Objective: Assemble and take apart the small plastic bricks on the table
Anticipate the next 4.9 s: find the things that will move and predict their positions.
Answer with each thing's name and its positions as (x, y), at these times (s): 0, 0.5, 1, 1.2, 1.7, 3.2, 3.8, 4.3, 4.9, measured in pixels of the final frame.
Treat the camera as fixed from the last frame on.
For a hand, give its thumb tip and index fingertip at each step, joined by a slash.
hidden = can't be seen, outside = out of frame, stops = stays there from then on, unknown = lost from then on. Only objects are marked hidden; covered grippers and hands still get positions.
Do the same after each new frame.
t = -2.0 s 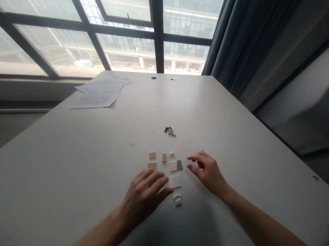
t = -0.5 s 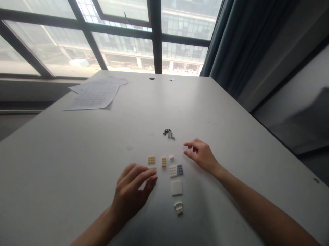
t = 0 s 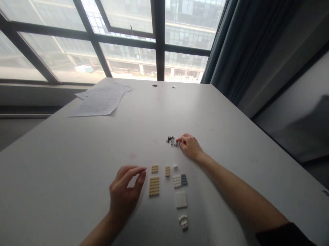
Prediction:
long gray plate: (173, 141) (173, 141) (173, 141) (173, 141) (173, 141) hidden (176, 148) (184, 151) (191, 168)
small gray piece: (177, 143) (191, 162) (190, 166) stops
small gray piece: hidden (176, 146) (176, 146) (176, 146) (190, 150) (191, 165) stops
left hand: (142, 174)/(144, 171) (144, 173)/(145, 171) (144, 173)/(146, 171) (144, 173)/(146, 171) (167, 182)/(170, 172) (177, 151)/(177, 141) (177, 150)/(177, 147) (183, 155)/(184, 154) (191, 173)/(189, 169)
right hand: (180, 142)/(176, 142) (194, 164)/(190, 161) (192, 163)/(189, 157) (186, 151)/(183, 147) (192, 152)/(187, 152) (193, 165)/(191, 161) (194, 164)/(191, 161) (196, 163)/(194, 159) (193, 166)/(193, 162)

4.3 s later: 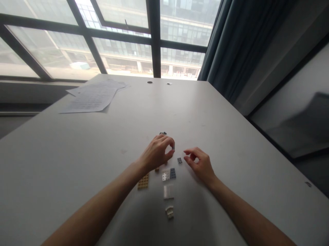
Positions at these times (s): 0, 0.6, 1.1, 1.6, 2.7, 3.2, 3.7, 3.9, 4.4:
narrow tan plate: (157, 169) (157, 169) (157, 169) (157, 169) (157, 169) (157, 169) (157, 165) (165, 164) (173, 157)
long gray plate: (173, 146) (177, 162) (189, 159) (186, 169) (185, 171) (185, 171) (185, 172) (185, 172) (188, 165)
left hand: (172, 150)/(173, 149) (177, 167)/(174, 162) (168, 167)/(167, 162) (160, 179)/(164, 178) (140, 168)/(142, 162) (155, 171)/(157, 160) (156, 169)/(157, 163) (165, 170)/(165, 162) (175, 163)/(174, 158)
right hand: (185, 158)/(183, 154) (179, 160)/(180, 156) (189, 162)/(186, 154) (187, 172)/(181, 168) (187, 177)/(183, 168) (190, 177)/(183, 168) (190, 177)/(182, 169) (190, 176)/(184, 169) (191, 172)/(186, 163)

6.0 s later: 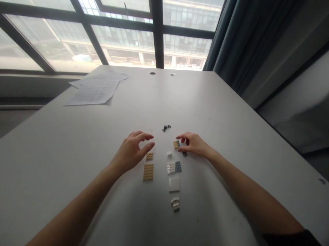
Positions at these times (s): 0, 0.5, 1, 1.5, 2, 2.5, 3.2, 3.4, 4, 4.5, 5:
large tan plate: (149, 172) (149, 173) (151, 174) (160, 170) stops
small square tan plate: (150, 156) (150, 156) (151, 156) (159, 153) stops
black square piece: (164, 128) (164, 128) (164, 128) (164, 128) (164, 128) (165, 126) (153, 142) (156, 144) (186, 140) stops
small black piece: (169, 126) (169, 126) (169, 126) (169, 126) (169, 126) (169, 126) (169, 126) (170, 126) (198, 145) (200, 150) (198, 153)
left hand: (154, 143)/(153, 140) (140, 177)/(153, 163) (144, 177)/(157, 167) (154, 173)/(165, 164) (158, 144)/(161, 136) (167, 126)/(168, 125) (155, 145)/(153, 142) (156, 146)/(154, 142) (185, 142)/(188, 140) (171, 129)/(173, 125) (166, 131)/(166, 131)
right hand: (179, 150)/(176, 140) (183, 149)/(180, 141) (193, 152)/(189, 147) (193, 151)/(189, 147) (196, 147)/(193, 142) (195, 147)/(192, 143) (169, 128)/(169, 126) (172, 126)/(170, 127) (201, 144)/(198, 146) (203, 150)/(200, 151) (201, 151)/(198, 153)

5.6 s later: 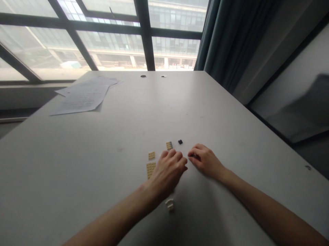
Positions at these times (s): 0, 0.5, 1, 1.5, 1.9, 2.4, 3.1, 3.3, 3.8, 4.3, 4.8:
narrow tan plate: (169, 146) (169, 146) (169, 146) (169, 146) (169, 146) (169, 146) (170, 144) (174, 141) (193, 133) stops
long gray plate: (171, 145) (171, 145) (171, 145) (171, 145) (171, 145) (171, 145) (172, 144) (176, 141) (195, 133) stops
black square piece: (180, 142) (180, 142) (180, 142) (180, 142) (180, 142) (180, 142) (182, 140) (191, 138) (210, 134) stops
small black piece: (190, 157) (193, 157) (186, 164) stops
small black piece: (168, 148) (182, 165) stops
left hand: (185, 165)/(183, 163) (181, 167)/(181, 165) (183, 165)/(181, 167) (138, 158)/(138, 158) (129, 163)/(129, 164) (131, 163)/(131, 159) (171, 147)/(173, 143) (176, 144)/(177, 141) (194, 135)/(195, 134) (182, 132)/(178, 125) (141, 166)/(144, 160)
right hand: (191, 157)/(189, 158) (195, 160)/(191, 157) (188, 165)/(185, 163) (187, 167)/(184, 163) (186, 165)/(182, 163) (189, 158)/(186, 153) (184, 141)/(180, 141) (193, 139)/(189, 138) (213, 135)/(209, 134) (213, 134)/(212, 129) (204, 143)/(199, 141)

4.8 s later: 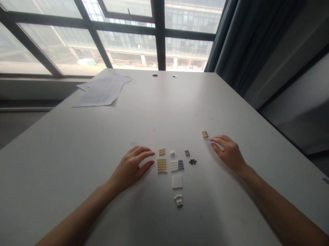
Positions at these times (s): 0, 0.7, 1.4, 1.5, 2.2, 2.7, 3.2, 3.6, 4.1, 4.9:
small square tan plate: (162, 152) (162, 152) (162, 152) (162, 152) (162, 151) (161, 151) (165, 148) (193, 137) (197, 137) (197, 137)
small gray piece: (186, 153) (186, 152) (218, 147) stops
small gray piece: (188, 152) (188, 152) (220, 147) stops
small white brick: (173, 153) (173, 152) (190, 149) (192, 148) (208, 145) stops
left hand: (153, 160)/(155, 155) (173, 154)/(173, 153) (204, 146)/(203, 147) (207, 144)/(206, 145) (175, 140)/(172, 137) (161, 154)/(163, 147) (168, 150)/(168, 148) (194, 139)/(194, 139) (196, 137)/(195, 131) (152, 158)/(154, 154)
right hand: (214, 144)/(209, 141) (187, 155)/(184, 151) (220, 148)/(217, 146) (220, 148)/(216, 145) (220, 148)/(217, 142) (219, 147)/(217, 143) (220, 147)/(218, 144) (225, 143)/(223, 140) (226, 143)/(224, 141) (196, 163)/(192, 161)

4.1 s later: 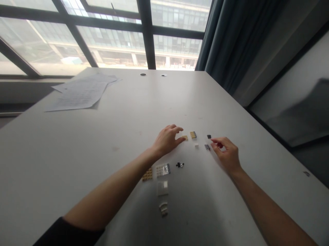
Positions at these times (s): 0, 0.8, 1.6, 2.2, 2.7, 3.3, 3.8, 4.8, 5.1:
large tan plate: (148, 175) (148, 175) (148, 175) (145, 173) (145, 174) (151, 151) (175, 141) stops
small black piece: (182, 165) (183, 164) (202, 157) (207, 156) stops
small black piece: (178, 165) (180, 165) (199, 157) (204, 156) stops
white studded plate: (160, 171) (160, 171) (160, 171) (160, 171) (160, 171) (160, 171) (160, 171) (161, 171) (169, 166)
blue-gray studded plate: (167, 169) (167, 169) (167, 169) (167, 169) (167, 169) (167, 169) (167, 169) (167, 169) (175, 165)
left hand: (184, 138)/(183, 132) (135, 165)/(138, 160) (136, 166)/(138, 161) (149, 181)/(149, 164) (150, 178)/(152, 166) (156, 155)/(156, 147) (179, 144)/(179, 137) (158, 175)/(160, 168) (166, 170)/(168, 164)
right hand: (214, 144)/(212, 141) (184, 167)/(180, 165) (202, 158)/(199, 157) (207, 158)/(204, 154) (195, 165)/(191, 161) (184, 171)/(180, 167) (181, 173)/(177, 171) (170, 174)/(168, 164) (176, 170)/(174, 162)

